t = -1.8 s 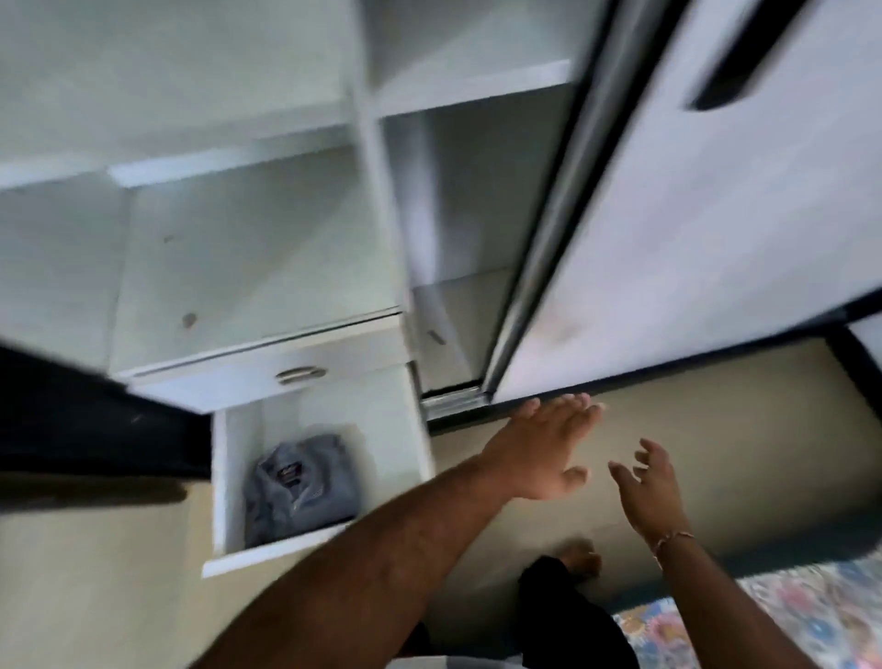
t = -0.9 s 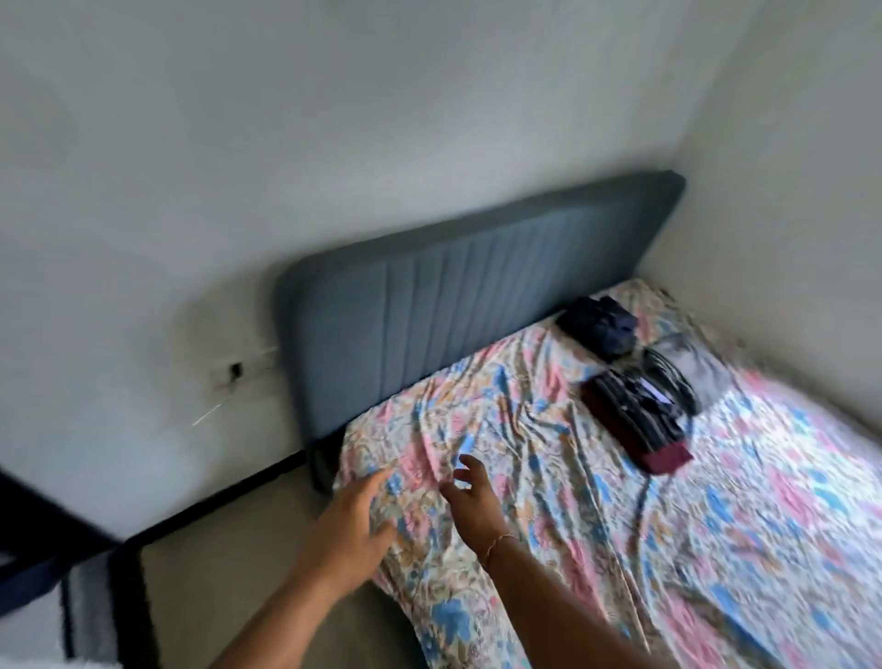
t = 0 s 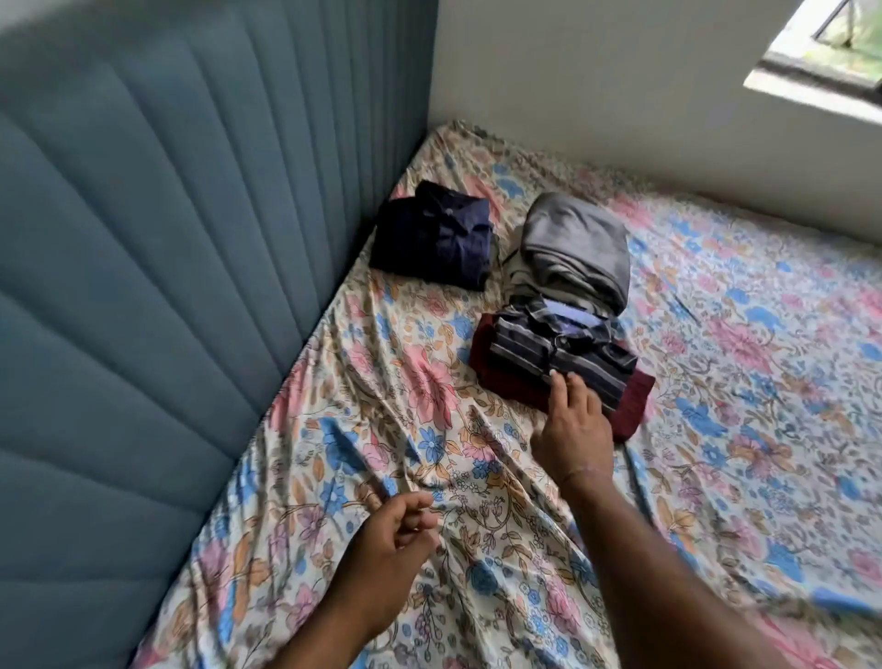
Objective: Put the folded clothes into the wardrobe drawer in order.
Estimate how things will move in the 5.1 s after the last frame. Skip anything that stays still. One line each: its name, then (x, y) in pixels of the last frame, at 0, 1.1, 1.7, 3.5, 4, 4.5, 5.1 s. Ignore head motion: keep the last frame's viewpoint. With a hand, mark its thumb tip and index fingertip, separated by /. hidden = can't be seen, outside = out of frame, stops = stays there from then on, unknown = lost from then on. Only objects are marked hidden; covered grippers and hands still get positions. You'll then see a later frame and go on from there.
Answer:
folded striped and maroon shirts: (561, 363) (486, 458) outside hidden hidden hidden hidden
left hand: (431, 537)/(435, 506) (489, 468)/(482, 479) outside unknown
right hand: (547, 434)/(559, 375) (480, 532)/(484, 509) outside unknown

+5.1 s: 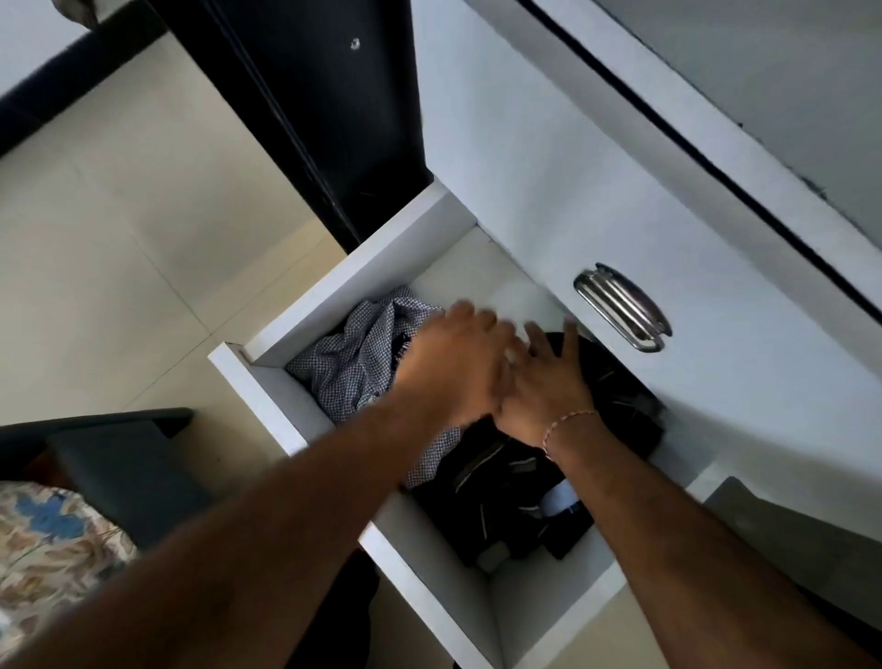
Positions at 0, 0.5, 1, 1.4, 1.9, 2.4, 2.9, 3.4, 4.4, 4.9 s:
left hand: (509, 364)/(508, 336) (432, 424)/(444, 361) (467, 420)/(478, 335) (444, 563)/(422, 419) unknown
right hand: (492, 396)/(500, 362) (505, 443)/(521, 405) (491, 428)/(496, 371) (487, 563)/(520, 458) unknown

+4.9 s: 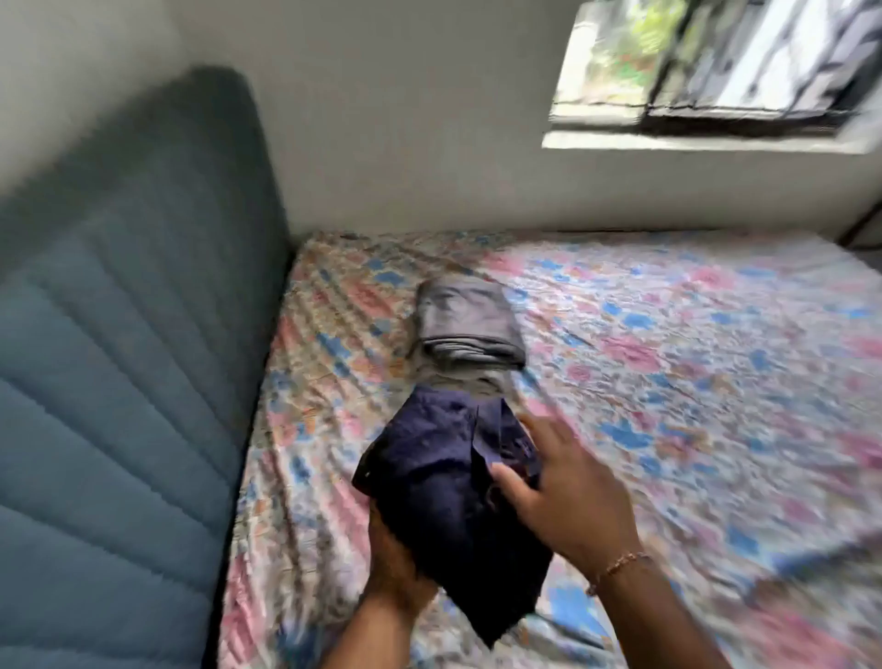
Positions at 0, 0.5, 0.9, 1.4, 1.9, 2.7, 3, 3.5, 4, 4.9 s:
folded navy shirt stack: (455, 497) outside hidden hidden hidden hidden hidden hidden hidden hidden
left hand: (405, 466)/(427, 460) outside unknown

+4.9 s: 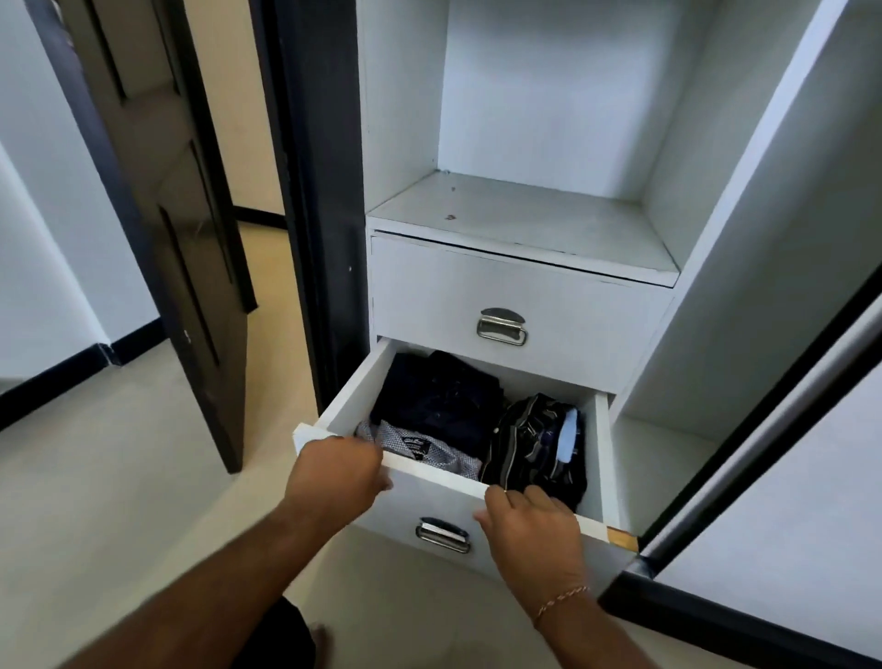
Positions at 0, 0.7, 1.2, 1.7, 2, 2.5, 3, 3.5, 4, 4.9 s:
white drawer with metal handle: (462, 476) (480, 401) (481, 397) (481, 397) (481, 397) (481, 397) (481, 397) (481, 397) hidden hidden
white drawer with metal handle: hidden (469, 451) (469, 451) (469, 451) (471, 458) (475, 483) (456, 528) (452, 499) stops
left hand: (382, 498)/(358, 484) (444, 447)/(440, 386) (444, 456)/(444, 428) (445, 471)/(442, 451) (448, 463)/(446, 439) (444, 458)/(451, 432) (402, 569)/(402, 559) (497, 526)/(507, 507) outside unknown
right hand: (482, 523)/(504, 522) (519, 476)/(539, 420) (468, 495)/(471, 454) (455, 494)/(466, 462) (457, 475)/(465, 459) (448, 505)/(454, 485) (465, 564)/(471, 579) (533, 515)/(548, 498) outside unknown

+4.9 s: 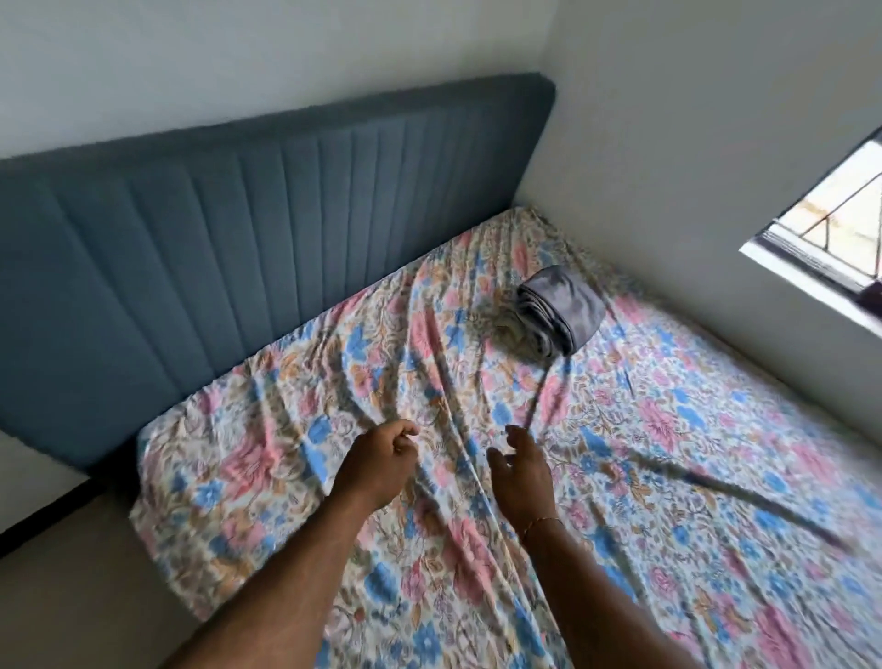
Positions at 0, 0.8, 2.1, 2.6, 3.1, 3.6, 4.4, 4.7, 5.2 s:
folded grey and beige trousers: (551, 313) (553, 302) hidden hidden outside hidden hidden hidden hidden
left hand: (410, 449)/(417, 438) (505, 358)/(503, 347) unknown
right hand: (489, 454)/(506, 432) (529, 354)/(558, 312) unknown

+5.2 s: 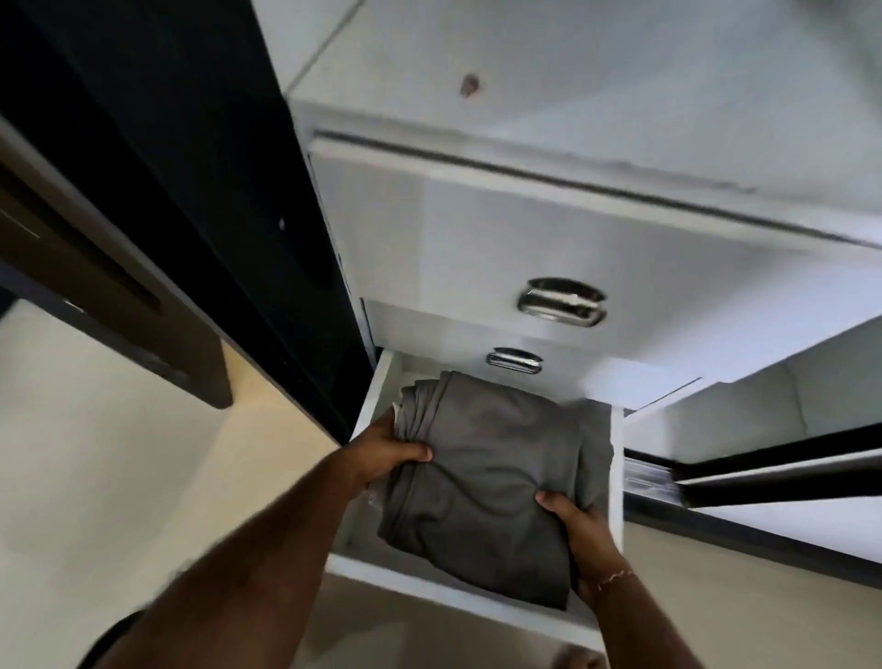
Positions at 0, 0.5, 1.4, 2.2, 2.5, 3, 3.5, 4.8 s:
folded grey and beige trousers: (489, 483) (460, 476) (468, 448) hidden hidden hidden hidden hidden
white drawer with metal handle: (475, 545) (475, 545) (461, 514) (474, 409) (473, 403) (610, 349) hidden hidden
left hand: (438, 462)/(422, 420) (449, 498)/(465, 431) (404, 540)/(454, 475) (440, 441)/(439, 378) (444, 436)/(444, 376) outside unknown
right hand: (535, 499)/(545, 487) (486, 482)/(492, 435) (492, 570)/(474, 480) (471, 447)/(520, 403) (476, 433)/(515, 395) outside unknown

